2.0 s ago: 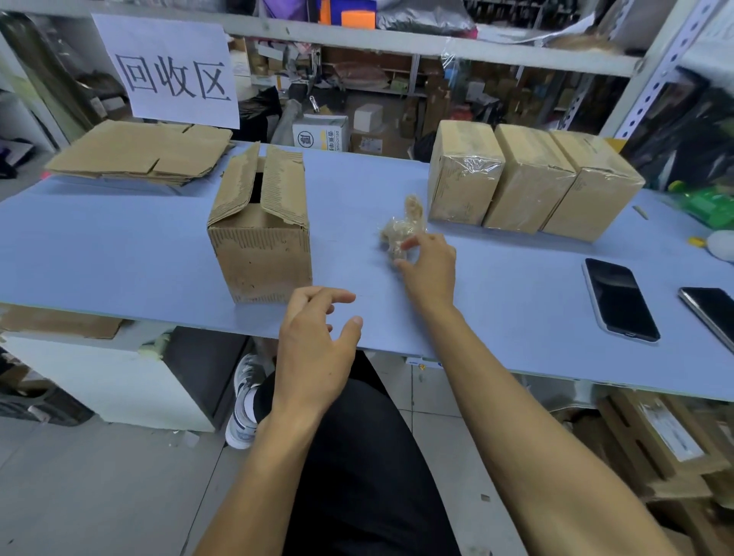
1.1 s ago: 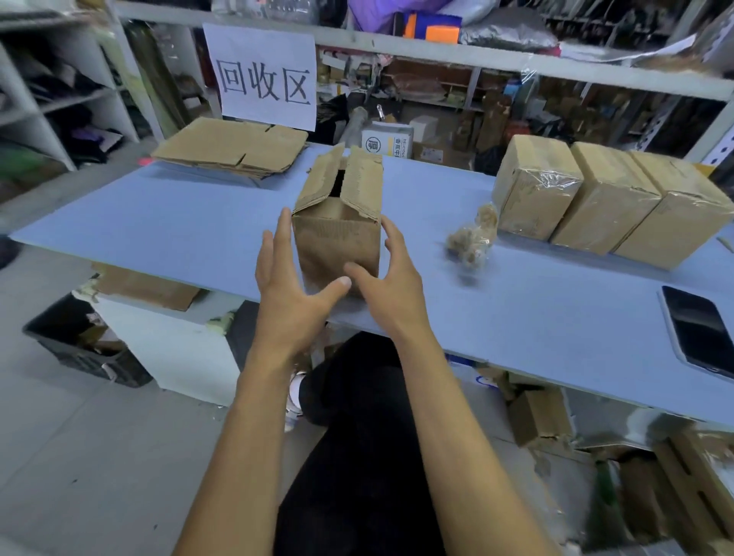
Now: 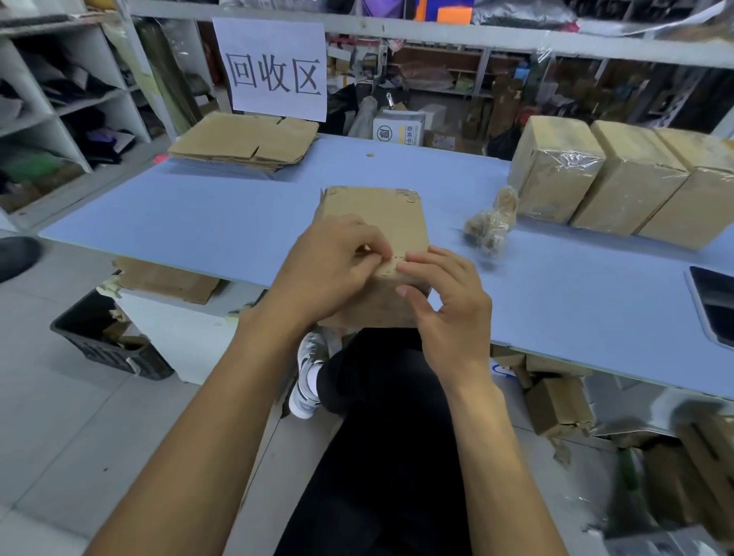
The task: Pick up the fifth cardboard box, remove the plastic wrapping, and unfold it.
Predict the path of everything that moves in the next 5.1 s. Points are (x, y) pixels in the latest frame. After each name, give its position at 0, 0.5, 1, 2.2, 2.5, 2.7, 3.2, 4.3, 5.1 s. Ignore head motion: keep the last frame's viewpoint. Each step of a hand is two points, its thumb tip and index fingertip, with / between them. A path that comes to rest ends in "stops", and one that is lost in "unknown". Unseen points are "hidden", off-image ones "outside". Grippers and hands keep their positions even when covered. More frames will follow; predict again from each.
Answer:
left hand: (378, 258)/(389, 260) (380, 251)/(396, 250) (403, 268)/(410, 254) (406, 255)/(410, 258) (407, 247)/(411, 252) (404, 243)/(407, 250) (403, 247)/(413, 244) (410, 245)/(404, 248) (395, 240)/(414, 239)
right hand: (404, 287)/(401, 268) (409, 276)/(402, 269) (389, 299)/(420, 243) (392, 290)/(421, 237) (391, 288)/(421, 238) (398, 290)/(419, 240) (388, 287)/(419, 233) (393, 288)/(418, 233) (396, 265)/(394, 257)

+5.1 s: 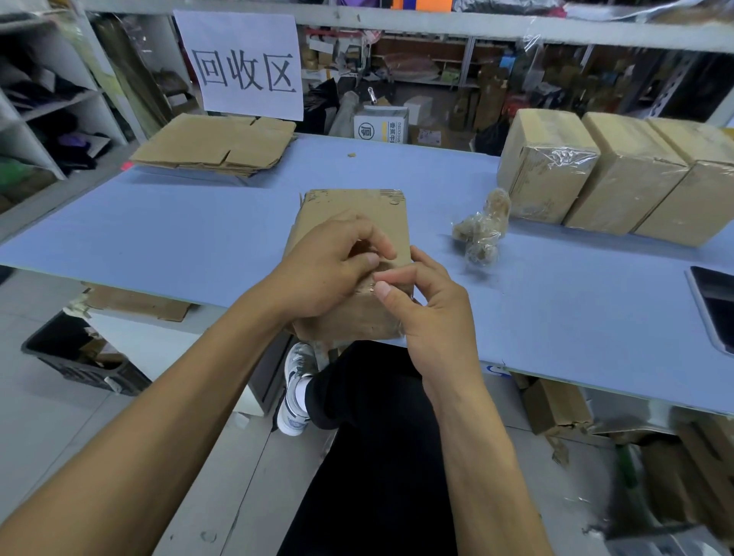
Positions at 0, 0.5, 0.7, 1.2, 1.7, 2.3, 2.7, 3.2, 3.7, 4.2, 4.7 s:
clear tape strip: (384, 281) (384, 280) (394, 281) (407, 291) (412, 302) (422, 299) (422, 307) (439, 296) (434, 306) (443, 311) (448, 309)
left hand: (373, 258)/(394, 257) (366, 269)/(384, 270) (367, 267)/(386, 269) (383, 275)/(386, 269) (387, 269)/(390, 270) (403, 273)/(392, 272) (404, 304)/(429, 263) (413, 275)/(429, 246) (414, 255)/(432, 246) (416, 258)/(436, 251) (416, 254)/(436, 251)
right hand: (375, 288)/(372, 281) (381, 284)/(376, 286) (391, 289)/(381, 293) (404, 269)/(404, 331) (405, 310)/(401, 349) (407, 301)/(425, 317) (428, 315)/(450, 332) (448, 285)/(443, 300) (418, 280)/(432, 320) (427, 305)/(453, 329) (431, 298)/(426, 283)

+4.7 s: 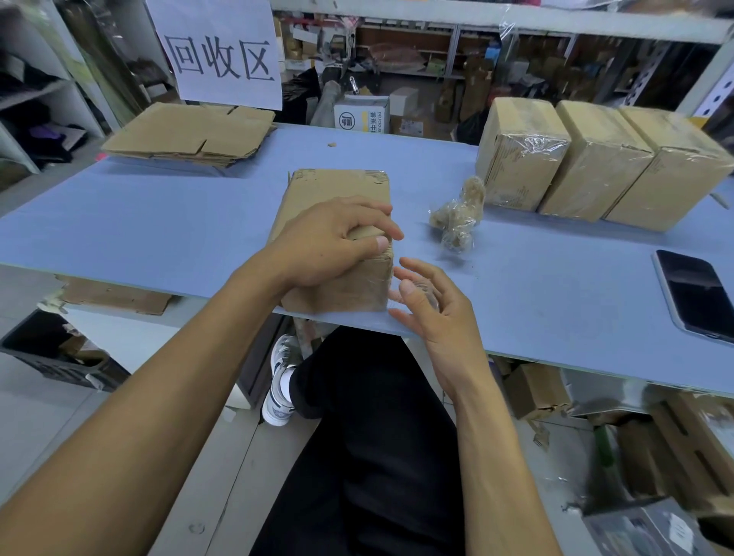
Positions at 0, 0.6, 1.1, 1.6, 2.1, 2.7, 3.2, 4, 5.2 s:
brown cardboard box: (333, 241) (333, 239) (332, 229) (328, 218) (333, 216) (330, 216) (322, 211) (319, 251) (338, 250)
clear tape strip: (420, 292) (407, 306) (416, 290) (428, 297) (454, 229) (462, 228) hidden hidden hidden
left hand: (387, 239)/(406, 235) (387, 262)/(397, 232) (381, 227)/(390, 211) (394, 226)/(398, 214) (394, 225)/(396, 214) (387, 238)/(397, 213) (378, 213)/(385, 191) (309, 275)/(300, 250) (317, 276)/(321, 248)
right hand: (402, 282)/(399, 267) (438, 259)/(400, 311) (433, 286)/(420, 288) (439, 286)/(445, 271) (470, 233)/(456, 217) (465, 245)/(484, 211) (420, 251)/(436, 241) (327, 292)/(371, 231) (331, 294)/(386, 224)

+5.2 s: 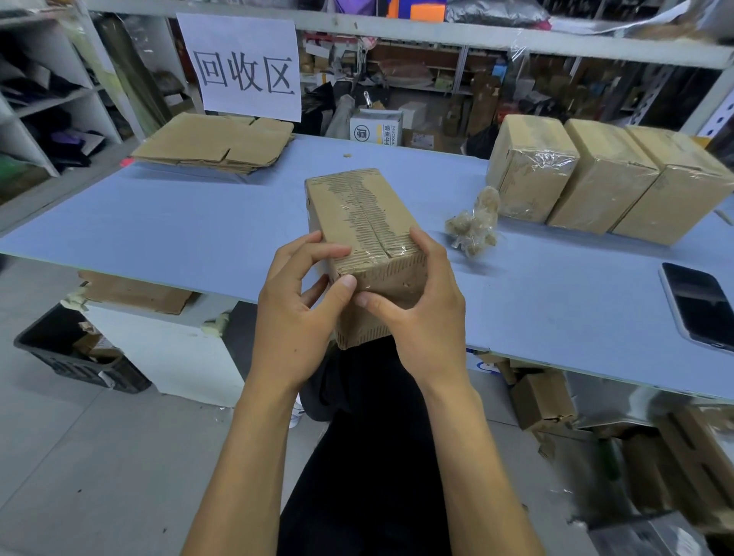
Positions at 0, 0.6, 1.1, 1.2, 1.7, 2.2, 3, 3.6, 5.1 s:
brown cardboard box: (365, 252) (370, 251) (368, 247) (368, 248) (366, 248) (369, 246) (403, 248) (406, 253) (394, 254)
clear tape strip: (374, 248) (374, 248) (383, 260) (381, 260) (399, 261) (412, 251) (451, 226) (425, 184) (414, 208)
left hand: (345, 276)/(351, 249) (346, 276)/(351, 248) (351, 277)/(357, 244) (350, 277)/(357, 244) (352, 274)/(361, 240) (352, 276)/(364, 242) (444, 248)/(434, 240) (418, 184)/(410, 196) (366, 212)/(380, 220)
right hand: (356, 293)/(408, 230) (366, 285)/(395, 278) (377, 280)/(380, 287) (376, 281)/(379, 289) (406, 277)/(411, 283) (416, 265)/(418, 273) (453, 238)/(457, 230) (354, 270)/(433, 235) (474, 266)/(456, 228)

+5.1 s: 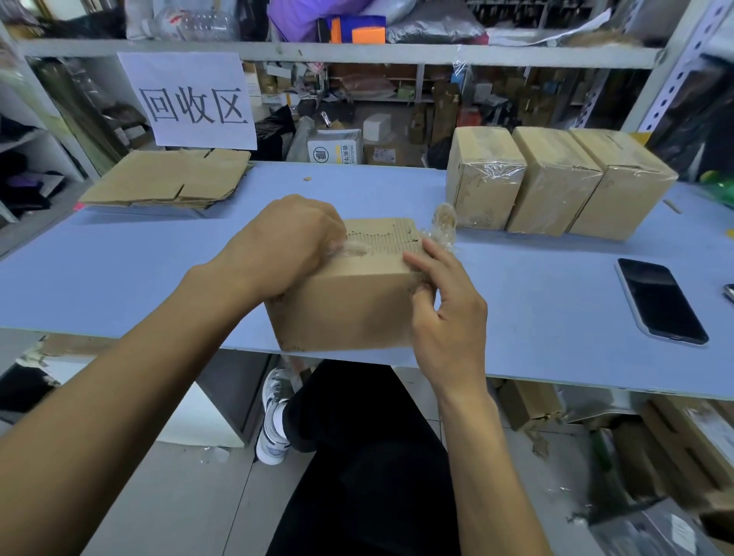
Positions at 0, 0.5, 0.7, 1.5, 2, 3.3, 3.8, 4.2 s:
brown cardboard box: (346, 285) (347, 283) (347, 284) (344, 283) (348, 277) (330, 285) stops
clear tape strip: (350, 246) (349, 240) (347, 239) (326, 235) (277, 223) (257, 263) (260, 255) (249, 273)
left hand: (314, 246)/(330, 252) (336, 227)/(335, 235) (330, 229)/(345, 231) (309, 222)/(321, 222) (272, 213)/(281, 224) (263, 280)/(259, 276) (261, 280)/(257, 276) (254, 291)/(239, 285)
right hand: (426, 290)/(405, 254) (349, 262)/(367, 239) (350, 265)/(367, 241) (351, 264)/(366, 233) (278, 277)/(314, 233) (261, 297)/(288, 232) stops

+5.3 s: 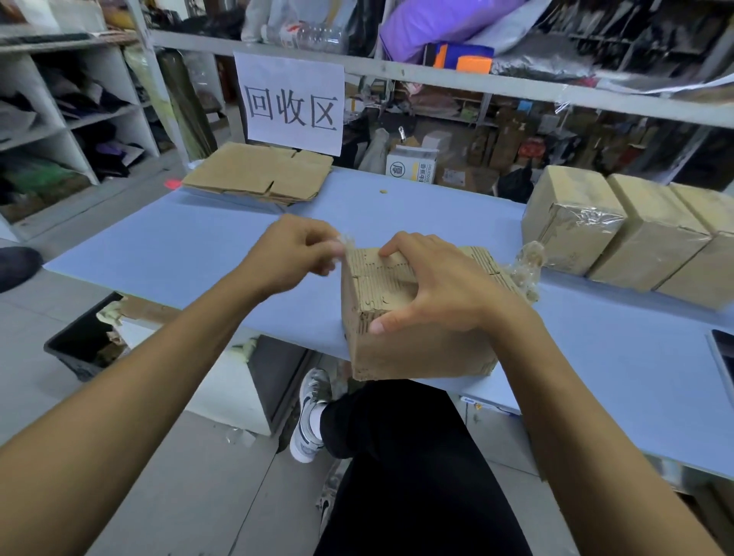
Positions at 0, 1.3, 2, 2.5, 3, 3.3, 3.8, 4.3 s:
brown cardboard box: (424, 313) (428, 306) (425, 303) (428, 305) (437, 318) (445, 316) (430, 297) (424, 294)
crumpled wad of tape: (525, 271) (525, 271) (525, 271) (525, 271) (525, 271) (525, 271) (506, 273) (507, 292)
clear tape strip: (344, 245) (343, 237) (335, 232) (313, 213) (471, 212) (559, 242) (495, 284) hidden
left hand: (342, 244)/(343, 252) (344, 227)/(345, 235) (330, 213)/(328, 230) (301, 170)/(291, 190) (480, 190)/(476, 208) (493, 322)/(499, 244) (466, 311)/(480, 245) (359, 233)/(347, 215)
right hand: (367, 325)/(381, 258) (362, 310)/(381, 252) (363, 307)/(380, 249) (361, 288)/(376, 240) (473, 208)/(471, 191) (562, 224)/(567, 224) (495, 304)/(498, 272) (500, 253)/(488, 270)

